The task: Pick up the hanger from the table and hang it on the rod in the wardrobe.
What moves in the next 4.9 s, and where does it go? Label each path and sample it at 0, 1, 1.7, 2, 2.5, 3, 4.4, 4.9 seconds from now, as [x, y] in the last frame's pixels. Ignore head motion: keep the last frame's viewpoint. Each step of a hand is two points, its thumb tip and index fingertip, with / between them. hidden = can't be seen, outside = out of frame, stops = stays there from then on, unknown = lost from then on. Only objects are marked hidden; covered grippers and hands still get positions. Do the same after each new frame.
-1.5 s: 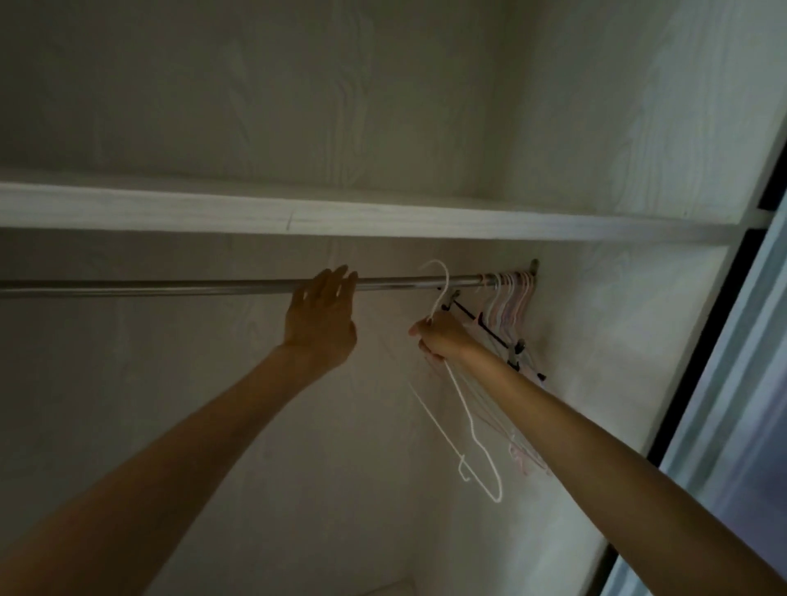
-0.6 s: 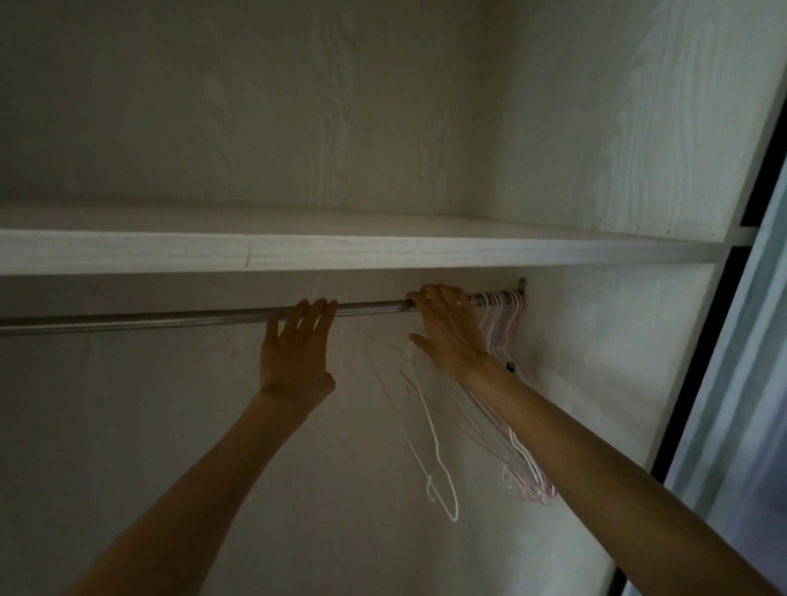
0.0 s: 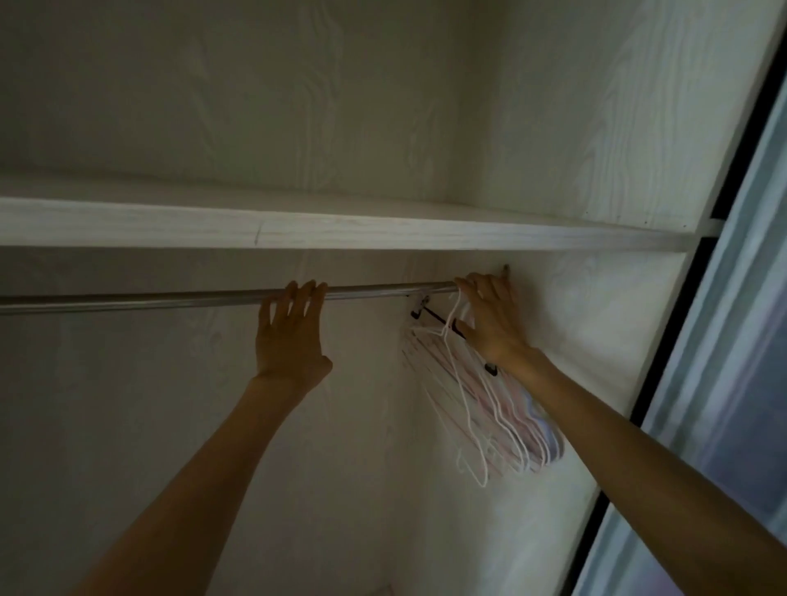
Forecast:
left hand: [324, 349]/[317, 275] outside outside outside outside outside outside outside
right hand: [457, 325]/[458, 284] outside outside outside outside outside outside outside

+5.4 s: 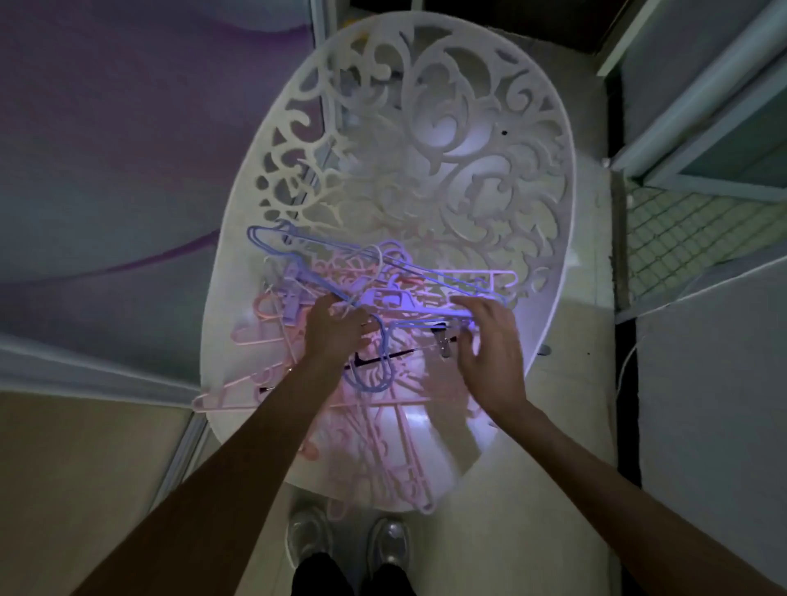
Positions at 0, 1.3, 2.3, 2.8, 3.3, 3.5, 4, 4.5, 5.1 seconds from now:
white wire hanger: [344, 320] [328, 304] [294, 322] [292, 336] [243, 237] [205, 222] [202, 229] [224, 222] [214, 214]
blue wire hanger: [384, 280] [384, 242] [346, 261] [359, 282] [365, 290] [365, 290] [371, 294] [400, 259] [459, 242]
blue wire hanger: [371, 276] [353, 214] [311, 257] [319, 274] [230, 187] [187, 177] [174, 171] [244, 140] [159, 108]
purple plastic clip hanger: [387, 302] [406, 293] [389, 277] [394, 308] [402, 306] [398, 305] [378, 296] stops
left hand: [365, 310]/[354, 298] [356, 259]/[351, 243] [303, 280]/[304, 274] [317, 305]/[314, 320] [222, 162]/[248, 151] [182, 151]/[210, 137] [206, 183]/[227, 178] [269, 145]/[286, 154] [185, 121]/[214, 119]
right hand: [466, 327]/[457, 300] [493, 301]/[491, 308] [466, 280]/[462, 281] [480, 286]/[476, 299] [480, 317]/[480, 310] [486, 301]/[508, 286] [384, 297]/[381, 295] [422, 265]/[415, 266] [478, 208]/[466, 225]

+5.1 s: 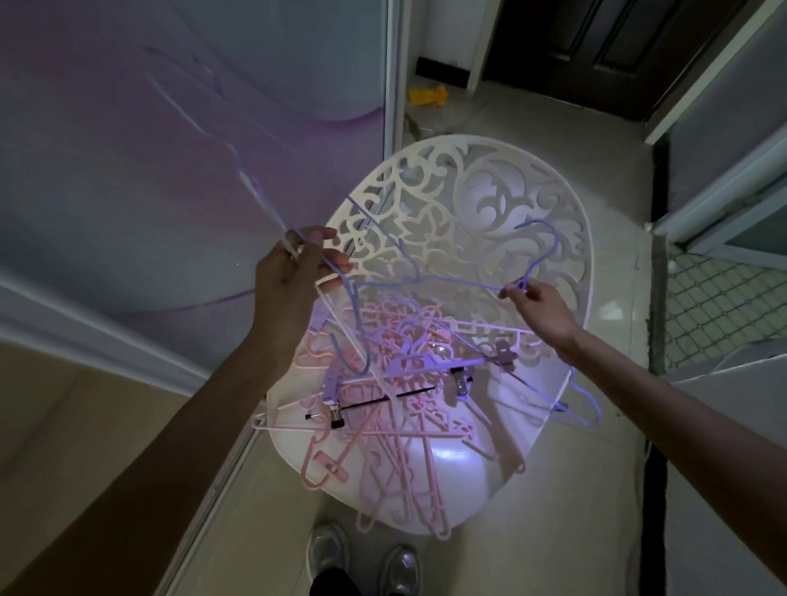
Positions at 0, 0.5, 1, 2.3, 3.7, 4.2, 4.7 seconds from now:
white wire hanger: [322, 289] [340, 361] [461, 359] [327, 350] hidden hidden hidden
blue wire hanger: [486, 320] [518, 293] [544, 289] [597, 344] hidden hidden hidden
blue wire hanger: [289, 209] [361, 297] [470, 366] [357, 285] hidden hidden hidden
left hand: [317, 235]/[336, 237] [369, 296]/[387, 309] [487, 413]/[480, 394] [374, 252]/[402, 277] unknown
right hand: [506, 286]/[495, 297] [560, 293]/[544, 292] [591, 287]/[574, 291] [591, 279]/[575, 294] unknown

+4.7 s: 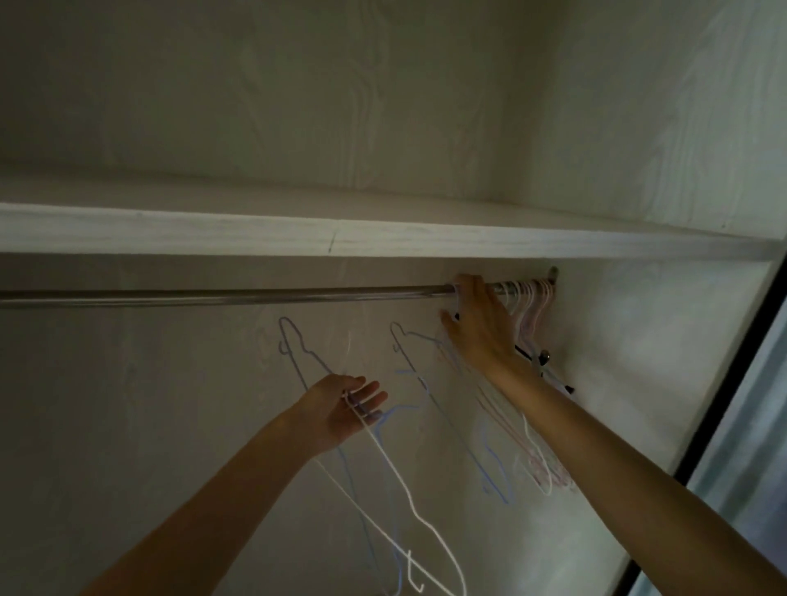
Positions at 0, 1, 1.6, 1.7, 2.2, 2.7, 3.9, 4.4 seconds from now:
white wire hanger: [379, 479] [377, 505] [320, 532] [327, 512] [342, 497] [309, 458] [437, 414] [468, 414]
blue wire hanger: [457, 393] [494, 388] stops
blue wire hanger: [350, 436] [360, 463] [444, 427] [447, 389] [446, 398] [477, 391] [485, 391] [485, 391]
left hand: [365, 386]/[370, 386] [361, 410]/[371, 408] [340, 425]/[353, 427] [337, 408]/[352, 409] [339, 375]/[339, 377] [341, 376]/[342, 379] [413, 296]/[400, 297] [369, 342]/[369, 280]
right hand: [444, 308]/[457, 278] [379, 449]/[374, 468] [435, 376]/[426, 393] [436, 336]/[430, 352] [438, 330]/[454, 307] [466, 314]/[468, 280] [441, 350]/[424, 355] [450, 360]/[448, 378]

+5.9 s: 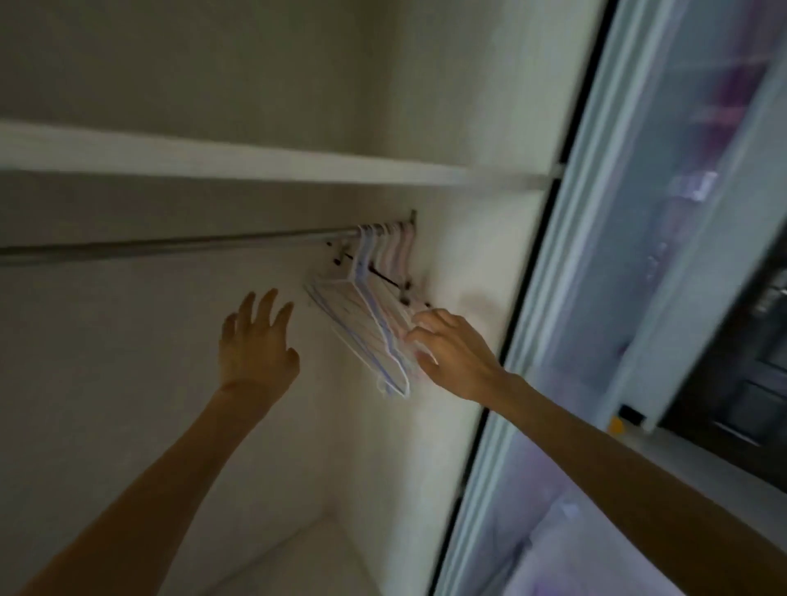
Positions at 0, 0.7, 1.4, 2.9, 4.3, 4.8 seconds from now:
left hand: [292, 345]/[284, 295] outside outside outside outside outside
right hand: [420, 356]/[410, 346] outside outside outside outside outside

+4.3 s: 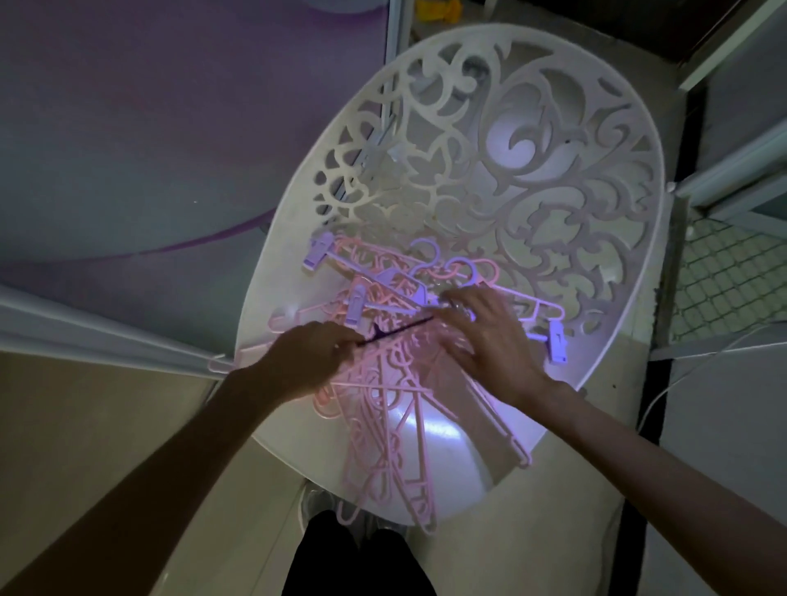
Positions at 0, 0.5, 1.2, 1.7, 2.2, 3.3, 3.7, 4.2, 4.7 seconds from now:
black metal clip hanger: [379, 334] [312, 304] [252, 297] hidden hidden hidden hidden hidden hidden
purple plastic clip hanger: [453, 313] [444, 326] [481, 314] [106, 520] hidden hidden hidden hidden hidden
left hand: [358, 338]/[366, 345] [280, 317]/[294, 311] [208, 346]/[231, 331] unknown
right hand: [439, 326]/[431, 306] [478, 336]/[477, 331] [508, 329]/[510, 316] [262, 506]/[273, 467] unknown

